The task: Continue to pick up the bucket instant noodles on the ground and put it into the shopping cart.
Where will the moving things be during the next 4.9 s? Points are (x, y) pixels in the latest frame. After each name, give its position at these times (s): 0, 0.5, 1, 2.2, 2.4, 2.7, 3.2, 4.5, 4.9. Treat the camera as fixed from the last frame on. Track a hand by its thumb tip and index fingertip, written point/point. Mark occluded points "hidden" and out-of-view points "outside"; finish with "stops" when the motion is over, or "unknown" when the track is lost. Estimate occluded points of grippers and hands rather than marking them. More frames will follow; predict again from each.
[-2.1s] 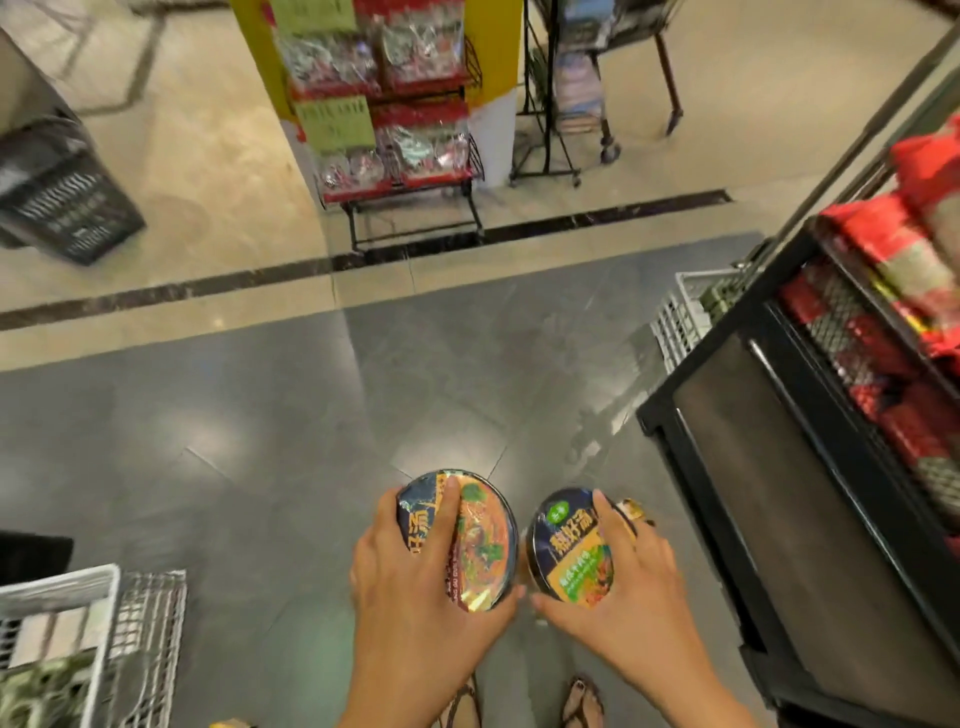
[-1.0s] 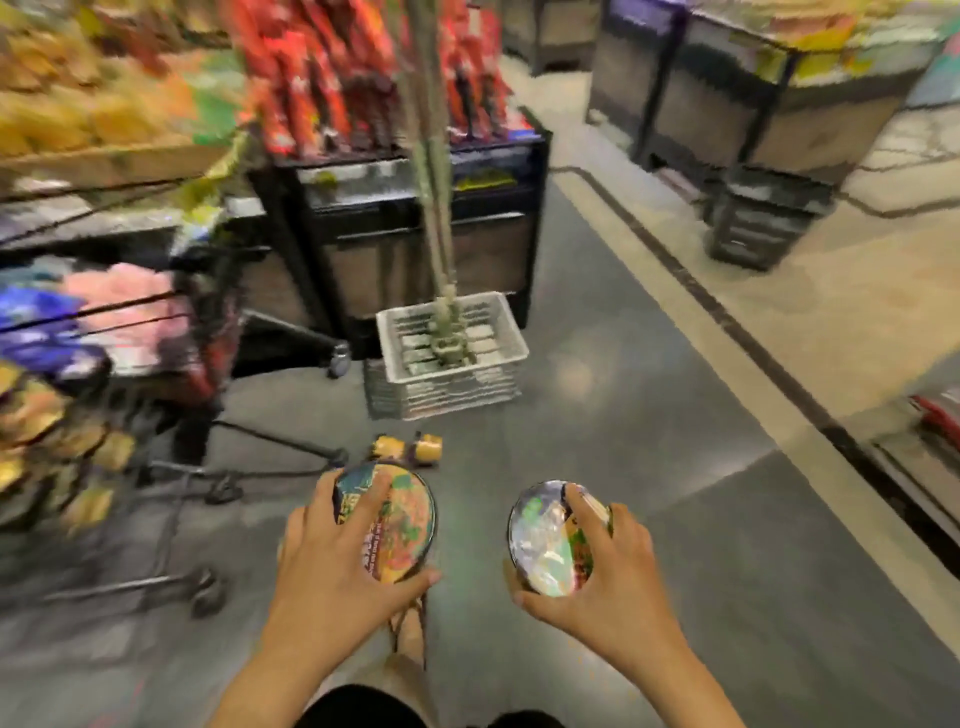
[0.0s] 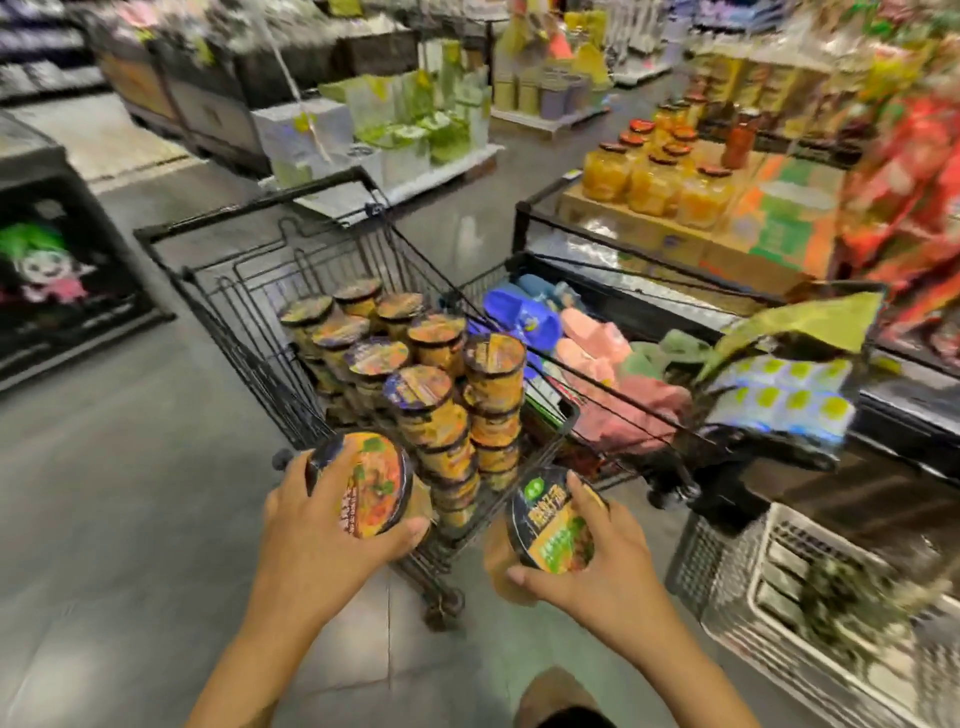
instant noodle cup with orange and black lid: (365, 485) (349, 317) (288, 246) (285, 258) (285, 258) hidden hidden hidden hidden
instant noodle cup with green-label lid: (549, 525) (484, 281) (388, 221) (341, 242) (341, 242) hidden hidden hidden hidden
left hand: (421, 526)/(356, 441) (403, 302)/(322, 292) (330, 235)/(266, 230) (384, 290)/(359, 281) (459, 343)/(443, 329) (577, 497)/(561, 455) outside unknown
right hand: (517, 575)/(567, 465) (479, 295)/(489, 266) (369, 226)/(396, 215) (424, 308)/(465, 312) (490, 372)/(540, 385) (649, 565)/(705, 596) outside unknown

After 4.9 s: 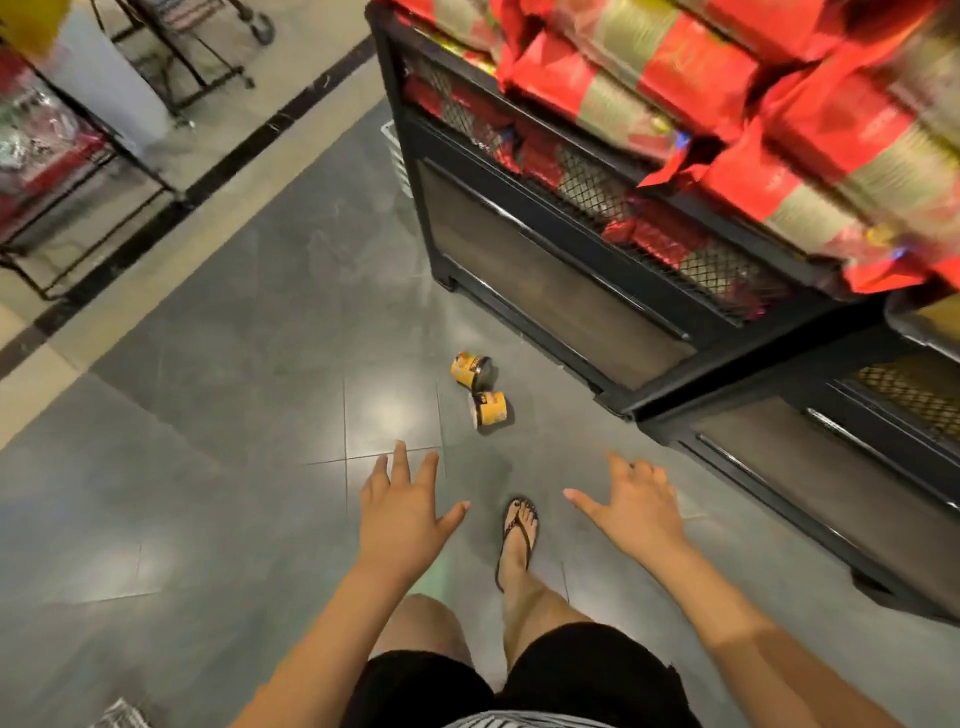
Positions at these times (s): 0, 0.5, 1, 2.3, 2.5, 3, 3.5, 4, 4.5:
yellow instant noodle cup with green logo: (471, 371) (471, 371) (471, 371) (481, 382) (482, 378) (485, 370) (465, 376) (430, 340) (498, 347)
yellow instant noodle cup with red logo: (489, 408) (489, 408) (485, 402) (525, 405) (524, 403) (523, 392) (525, 395) (544, 373) (647, 426)
left hand: (469, 494)/(433, 444) (466, 413)/(441, 385) (475, 375)/(462, 353) (488, 385)/(478, 358) (494, 390)/(472, 354) (495, 387)/(473, 350) (480, 397)/(451, 358) (458, 376)/(405, 306) (518, 407)/(479, 291)
right hand: (567, 483)/(613, 453) (519, 424)/(550, 406) (477, 406)/(495, 375) (506, 418)/(541, 387) (507, 415)/(539, 385) (505, 403)/(537, 375) (502, 415)/(538, 379) (507, 396)/(565, 347) (584, 441)/(687, 395)

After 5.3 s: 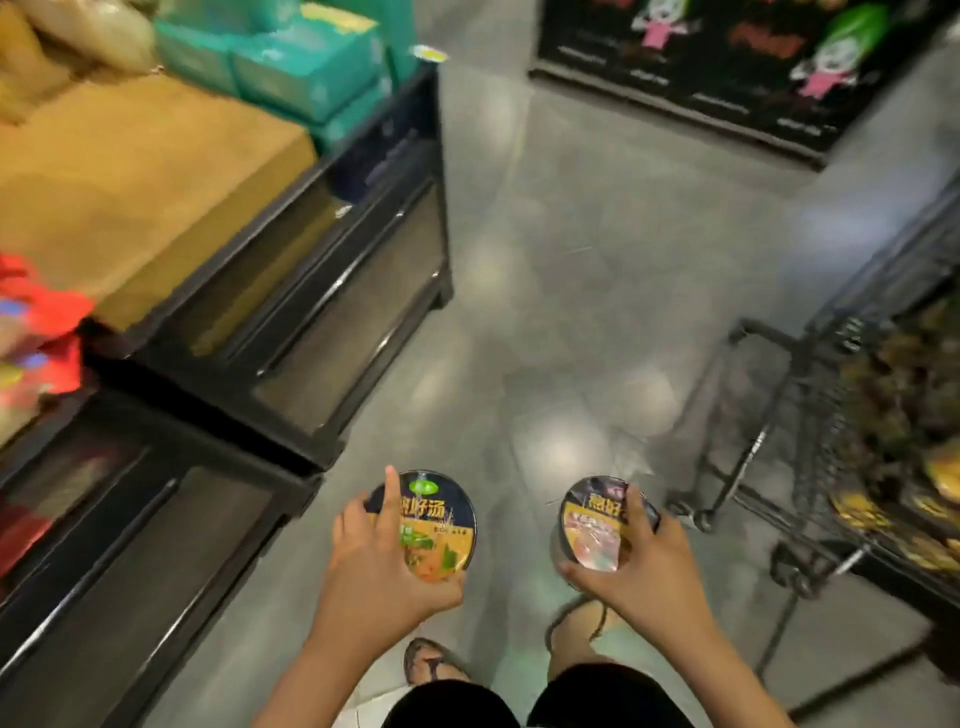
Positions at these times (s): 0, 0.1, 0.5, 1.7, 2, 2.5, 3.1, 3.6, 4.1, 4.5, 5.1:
yellow instant noodle cup with green logo: (423, 525) (502, 492) (834, 416) outside outside outside outside hidden hidden hidden hidden
yellow instant noodle cup with red logo: (606, 525) (671, 521) outside outside outside outside outside outside hidden hidden hidden
left hand: (463, 576)/(386, 461) (535, 543)/(465, 425) (853, 474)/(786, 350) outside outside outside outside outside outside outside outside
right hand: (560, 562)/(631, 480) (628, 549)/(706, 476) (946, 518)/outside outside outside outside outside outside outside outside outside

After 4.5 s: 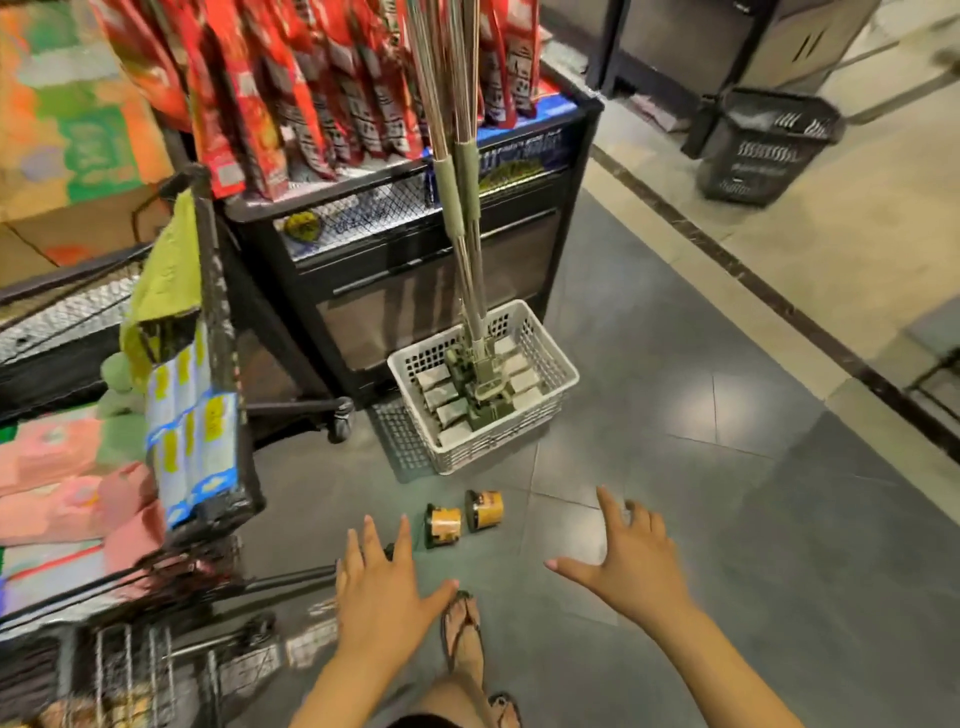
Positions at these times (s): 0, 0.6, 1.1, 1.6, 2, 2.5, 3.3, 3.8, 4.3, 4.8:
yellow instant noodle cup with green logo: (442, 525) (442, 525) (442, 525) (444, 522) (458, 520) (466, 521) (455, 497) (483, 518) (512, 498) (541, 443)
yellow instant noodle cup with red logo: (485, 509) (485, 509) (485, 509) (484, 512) (490, 503) (516, 493) (493, 475) (535, 502) (566, 478) (604, 400)
left hand: (459, 570)/(399, 505) (527, 478)/(463, 452) (490, 496)/(435, 503) (451, 511)/(406, 506) (470, 509)/(442, 502) (491, 514)/(463, 508) (480, 493)/(446, 481) (513, 513)/(478, 497) (551, 493)/(504, 472) (610, 428)/(507, 417)
right hand: (549, 557)/(600, 480) (593, 454)/(605, 395) (524, 498)/(514, 450) (477, 524)/(459, 483) (494, 517)/(485, 467) (523, 514)/(514, 467) (497, 499)/(484, 457) (533, 521)/(526, 478) (564, 502)/(557, 448) (618, 436)/(595, 356)

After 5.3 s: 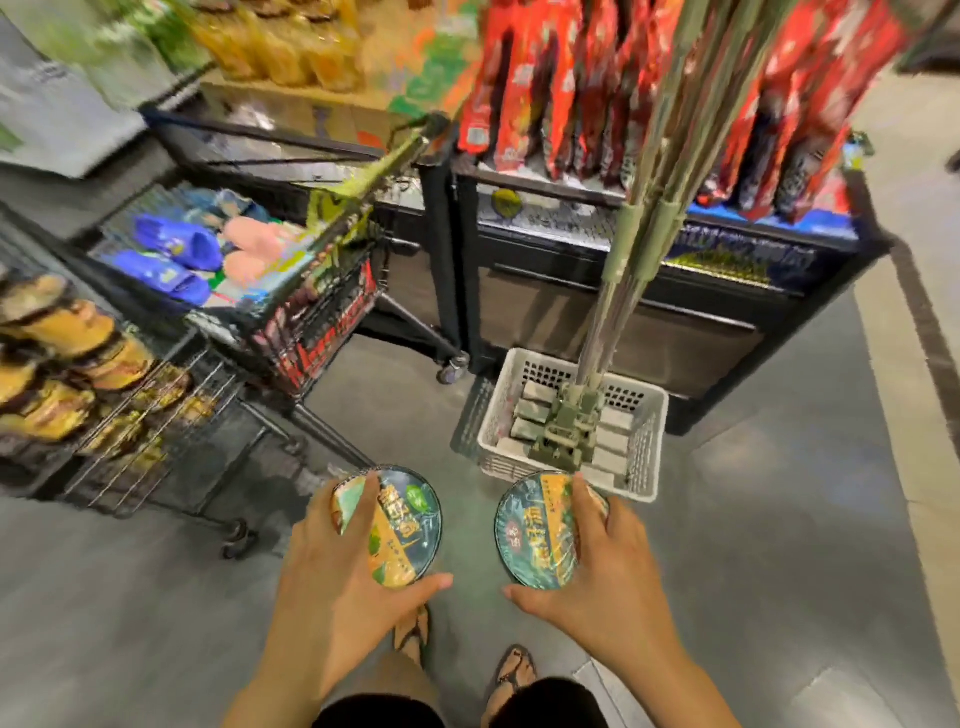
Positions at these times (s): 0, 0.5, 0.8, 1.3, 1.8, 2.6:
yellow instant noodle cup with green logo: (387, 525) (177, 516) outside outside outside outside
yellow instant noodle cup with red logo: (550, 530) (350, 498) (185, 472) outside outside outside
left hand: (456, 579)/(376, 469) (232, 548)/(165, 459) (32, 529)/outside outside outside outside
right hand: (502, 595)/(578, 463) (298, 568)/(377, 426) (128, 537)/(216, 406) outside/(3, 324) outside outside

